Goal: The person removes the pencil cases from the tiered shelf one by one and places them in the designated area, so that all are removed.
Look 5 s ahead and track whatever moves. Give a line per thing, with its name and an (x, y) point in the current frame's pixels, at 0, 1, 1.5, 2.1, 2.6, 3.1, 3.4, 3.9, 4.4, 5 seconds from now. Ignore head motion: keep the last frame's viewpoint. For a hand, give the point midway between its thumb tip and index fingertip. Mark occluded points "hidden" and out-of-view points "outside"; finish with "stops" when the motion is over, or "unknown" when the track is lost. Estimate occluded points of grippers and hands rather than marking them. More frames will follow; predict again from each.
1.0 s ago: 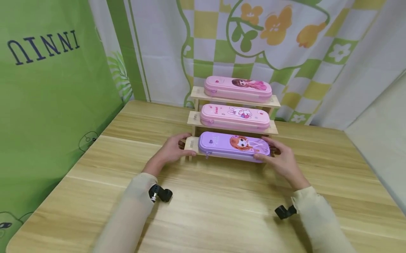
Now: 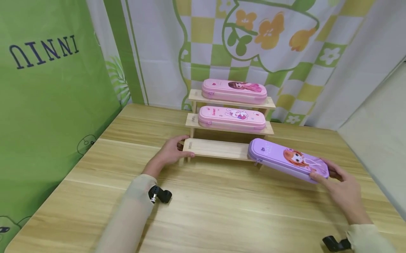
purple pencil case: (289, 160) (298, 160) (289, 159) (275, 152) stops
pink bunny pencil case: (232, 117) (232, 117) (232, 117) (232, 117) (232, 117) (232, 117) (231, 117) (239, 122) (272, 132) (312, 140)
right hand: (317, 164) (320, 169) (304, 169) (285, 164) (285, 151) (261, 118) (255, 116) (263, 123) (298, 136) (332, 152)

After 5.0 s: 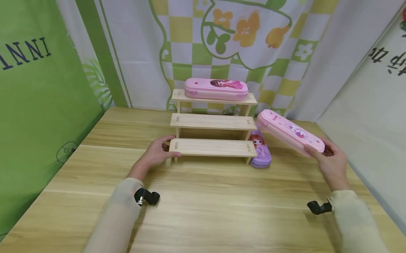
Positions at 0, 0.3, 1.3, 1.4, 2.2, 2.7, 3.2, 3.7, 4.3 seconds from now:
pink bunny pencil case: (291, 132) (293, 138) (277, 143) (275, 143) (261, 148) stops
pink princess pencil case: (216, 89) (216, 89) (216, 89) (216, 89) (216, 89) (217, 89) (219, 90) (246, 100) (297, 127)
right hand: (311, 142) (311, 147) (287, 153) (284, 154) (267, 115) (244, 88) (243, 89) (270, 103) (320, 137)

